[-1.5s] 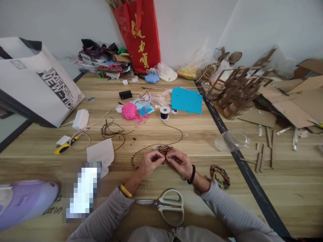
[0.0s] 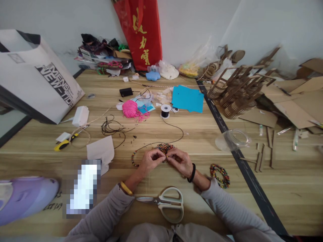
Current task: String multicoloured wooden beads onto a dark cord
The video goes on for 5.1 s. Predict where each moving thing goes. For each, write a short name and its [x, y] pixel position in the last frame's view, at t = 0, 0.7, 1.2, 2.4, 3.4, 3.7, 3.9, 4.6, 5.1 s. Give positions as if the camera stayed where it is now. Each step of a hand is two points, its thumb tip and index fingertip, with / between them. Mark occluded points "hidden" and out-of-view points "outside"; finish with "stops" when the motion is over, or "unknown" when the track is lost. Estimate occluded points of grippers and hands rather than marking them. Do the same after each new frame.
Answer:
left hand: [166, 158]/[165, 159] [166, 158]/[166, 155] [166, 158]/[166, 153] [166, 159]/[166, 159] [164, 156]/[163, 156] [157, 149]/[157, 150] [158, 150]/[157, 152] [166, 158]/[164, 159] [165, 158]/[164, 159]
right hand: [167, 159]/[166, 158] [168, 158]/[167, 158] [168, 159]/[166, 157] [169, 159]/[166, 159] [169, 163]/[169, 165] [170, 162]/[169, 164] [169, 159]/[169, 160] [168, 158]/[168, 157] [168, 158]/[169, 157]

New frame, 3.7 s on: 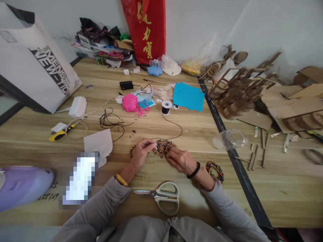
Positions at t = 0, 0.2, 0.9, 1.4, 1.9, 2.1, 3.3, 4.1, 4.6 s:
left hand: [156, 144]/[156, 146] [158, 146]/[156, 147] [165, 154]/[163, 154] stops

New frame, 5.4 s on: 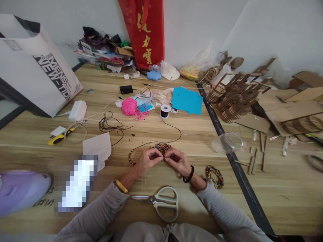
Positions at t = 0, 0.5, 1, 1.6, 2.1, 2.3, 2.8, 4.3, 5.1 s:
left hand: [163, 158]/[162, 159] [163, 159]/[162, 159] [160, 152]/[161, 154] [164, 159]/[164, 160] stops

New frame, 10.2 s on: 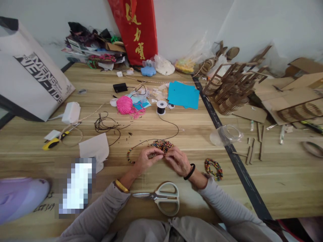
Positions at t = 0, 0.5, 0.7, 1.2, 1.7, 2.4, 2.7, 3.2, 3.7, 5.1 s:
left hand: [163, 157]/[163, 155] [163, 158]/[163, 158] [162, 157]/[162, 158] [164, 161]/[164, 163] [164, 162]/[165, 164] [163, 157]/[163, 159] [161, 154]/[161, 156] stops
right hand: [167, 158]/[165, 159] [169, 155]/[168, 154] [178, 144]/[177, 146] [173, 156]/[172, 157] [170, 156]/[171, 157] [174, 151]/[174, 152] [174, 151]/[173, 152] [172, 151]/[171, 152] [173, 150]/[171, 151] [166, 155]/[165, 154]

